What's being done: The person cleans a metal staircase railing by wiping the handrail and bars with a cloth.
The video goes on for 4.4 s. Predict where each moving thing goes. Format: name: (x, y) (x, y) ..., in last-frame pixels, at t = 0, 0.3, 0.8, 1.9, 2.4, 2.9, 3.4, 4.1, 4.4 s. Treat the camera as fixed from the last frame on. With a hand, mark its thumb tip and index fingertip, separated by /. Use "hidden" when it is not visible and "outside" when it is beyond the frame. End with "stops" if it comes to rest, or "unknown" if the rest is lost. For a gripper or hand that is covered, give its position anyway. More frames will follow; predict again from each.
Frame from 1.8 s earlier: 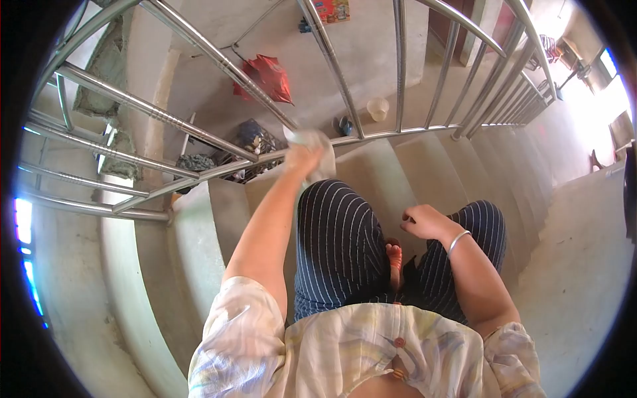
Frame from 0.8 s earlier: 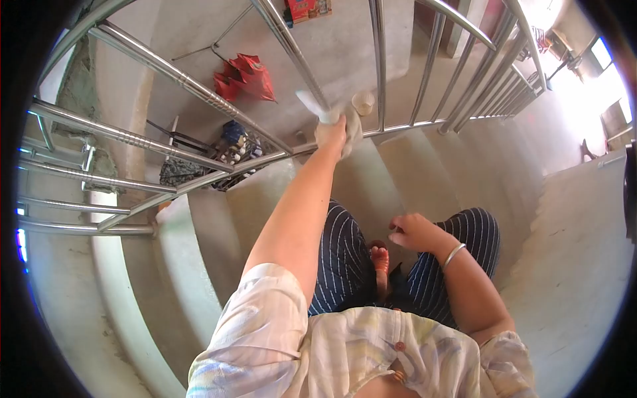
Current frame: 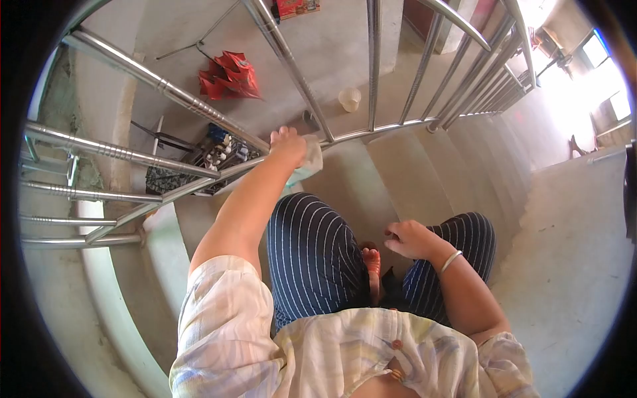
pale cleaning cloth with green trim: (309, 159) (329, 157) (288, 158) (308, 140) (356, 107) (365, 138) (322, 159) (347, 129) (365, 52)
left hand: (304, 154)/(298, 136) (328, 150)/(318, 140) (279, 165)/(277, 155) (319, 151)/(319, 134) (358, 130)/(358, 121) (359, 137)/(357, 125) (326, 150)/(325, 146) (347, 144)/(354, 132) (352, 38)/(349, 23)
right hand: (390, 243)/(391, 235) (396, 247)/(397, 239) (390, 246)/(395, 240) (398, 250)/(399, 242) (401, 257)/(402, 246) (405, 266)/(405, 253) (402, 270)/(403, 258) (402, 261)/(402, 254) (396, 262)/(397, 258)

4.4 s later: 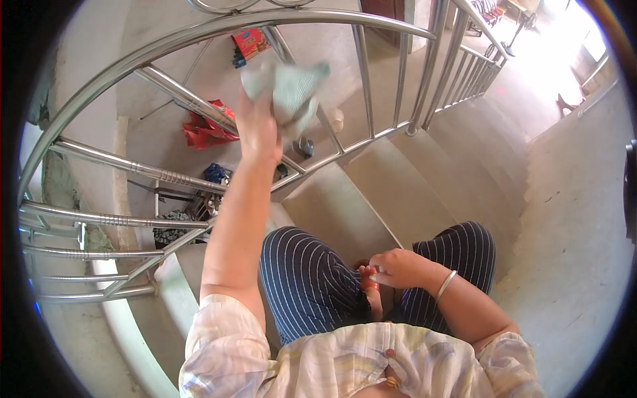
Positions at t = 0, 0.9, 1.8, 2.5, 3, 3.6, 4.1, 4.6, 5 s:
pale cleaning cloth with green trim: (287, 92) (350, 148) (320, 134) (234, 18) outside outside outside (309, 2) outside
left hand: (270, 84)/(267, 69) (343, 147)/(336, 142) (308, 127)/(301, 119) (213, 42)/(210, 38) outside outside unknown
right hand: (377, 277)/(379, 272) (386, 286)/(391, 275) (369, 256)/(369, 248) (360, 249)/(364, 243) (361, 247)/(364, 242) (362, 246)/(365, 240) (364, 247)/(366, 240) (361, 248)/(363, 240) (359, 248)/(359, 241)

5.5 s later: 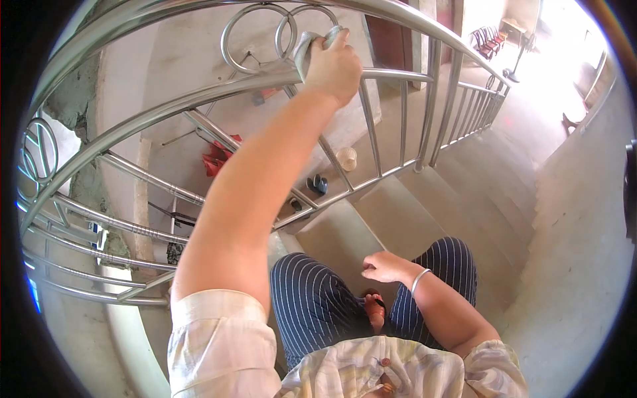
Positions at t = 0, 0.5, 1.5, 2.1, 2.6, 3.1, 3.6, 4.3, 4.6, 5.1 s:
pale cleaning cloth with green trim: (311, 50) (296, 34) (242, 84) (210, 93) (272, 76) (305, 150) (340, 224) (289, 84) (315, 103) (308, 106)
left hand: (351, 71)/(348, 66) (341, 68)/(350, 47) (287, 100)/(294, 92) (273, 88)/(276, 83) (327, 87)/(340, 82) (305, 149)/(295, 129) (345, 247)/(337, 221) (316, 220)/(323, 214) stops
right hand: (365, 274)/(369, 269) (365, 274)/(368, 270) (367, 269)/(370, 263) (363, 272)/(367, 267) (362, 273)/(365, 270) (364, 268)/(366, 262) (334, 214)/(334, 207) (284, 82)/(284, 70) (287, 74)/(295, 65) (286, 72)/(290, 65)

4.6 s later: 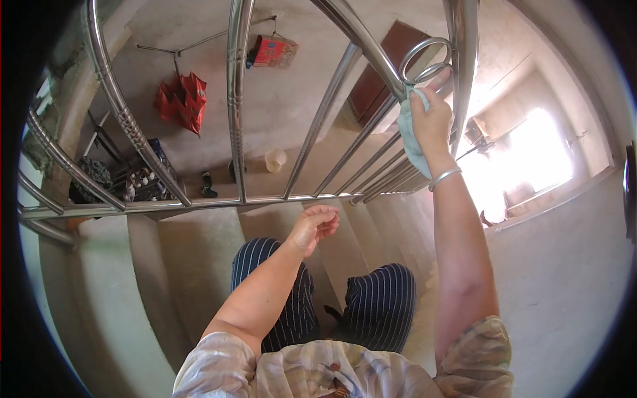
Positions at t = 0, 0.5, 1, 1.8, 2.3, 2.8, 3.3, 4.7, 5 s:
pale cleaning cloth with green trim: (411, 129) (406, 128) (409, 120) (353, 152) (357, 142) (336, 177) (304, 135) (316, 207) (325, 229)
left hand: (333, 213)/(337, 211) (331, 213)/(335, 212) (332, 214)/(337, 214) (330, 213)/(333, 214) (332, 214)/(335, 215) (326, 213)/(328, 214) (332, 215)/(333, 216) (306, 198)/(311, 206) (316, 204)/(316, 210)
right hand: (413, 95)/(416, 92) (414, 94)/(417, 91) (413, 94)/(414, 87) (365, 123)/(392, 113) (381, 110)/(379, 107) (361, 139)/(352, 142) (293, 125)/(324, 106) (368, 206)/(370, 183) (376, 332)/(356, 324)

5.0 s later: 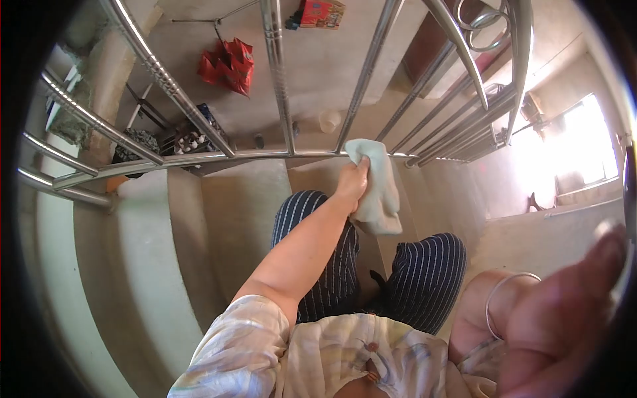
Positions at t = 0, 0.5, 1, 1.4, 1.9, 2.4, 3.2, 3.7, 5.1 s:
pale cleaning cloth with green trim: (377, 185) (353, 165) (283, 111) outside outside outside outside (294, 152) (386, 40)
left hand: (368, 157)/(369, 164) (359, 157)/(368, 160) (241, 123)/(253, 103) unknown
right hand: (427, 305)/(403, 289) (408, 190)/(385, 153) (421, 15)/outside (425, 18)/outside (427, 18)/outside (426, 17)/outside (419, 11)/outside (422, 13)/outside outside

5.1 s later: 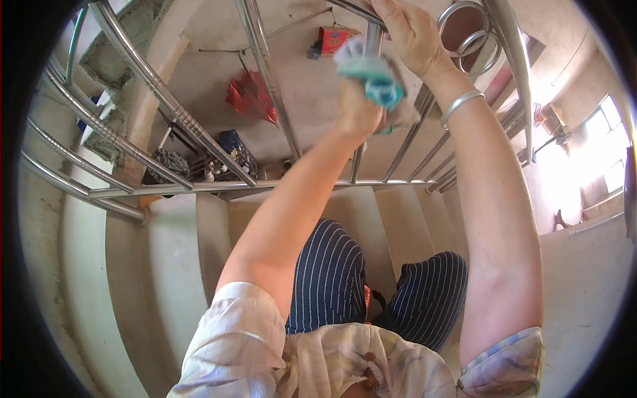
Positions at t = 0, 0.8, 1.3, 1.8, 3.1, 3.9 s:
pale cleaning cloth with green trim: (373, 82) (351, 135) (100, 116) (121, 42) (246, 174) hidden
left hand: (383, 72)/(382, 67) (355, 135)/(352, 128) (84, 114)/(89, 95) (130, 36)/(129, 18) (258, 178)/(258, 163) unknown
right hand: outside/(373, 7) outside/(383, 15) (372, 0)/(380, 20) outside/(385, 21) (372, 1)/(382, 19) outside/(383, 13)

